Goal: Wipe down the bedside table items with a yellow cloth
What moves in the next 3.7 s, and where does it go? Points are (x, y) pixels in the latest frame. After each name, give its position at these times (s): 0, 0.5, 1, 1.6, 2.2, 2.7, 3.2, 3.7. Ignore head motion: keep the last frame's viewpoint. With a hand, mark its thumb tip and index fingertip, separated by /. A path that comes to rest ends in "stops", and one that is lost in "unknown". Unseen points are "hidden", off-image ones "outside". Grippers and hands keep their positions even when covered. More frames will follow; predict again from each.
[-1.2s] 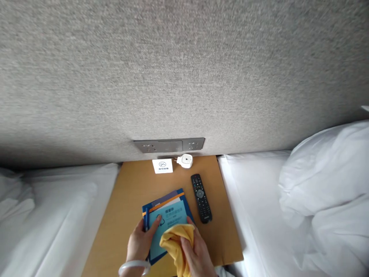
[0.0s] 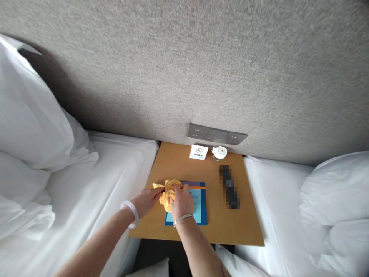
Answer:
yellow cloth: (169, 193) (162, 237) (179, 229) (206, 255) (225, 233) (239, 233) stops
light blue recycling card: (187, 206) (194, 208) (194, 211) (188, 216) (191, 216) (186, 215) (185, 212) (182, 205)
blue pen: hidden (171, 189) (172, 188) (174, 202) stops
left hand: (161, 192)/(165, 190) (164, 194)/(168, 189) (164, 191)/(166, 188) (186, 236)/(192, 209) (183, 201)/(187, 194) (176, 184)/(174, 186) stops
right hand: (177, 192)/(177, 184) (162, 229)/(165, 220) (163, 209)/(163, 207) (205, 249)/(204, 216) (228, 227)/(229, 208) (175, 212)/(178, 192) (178, 230)/(180, 205) (174, 216)/(174, 197)

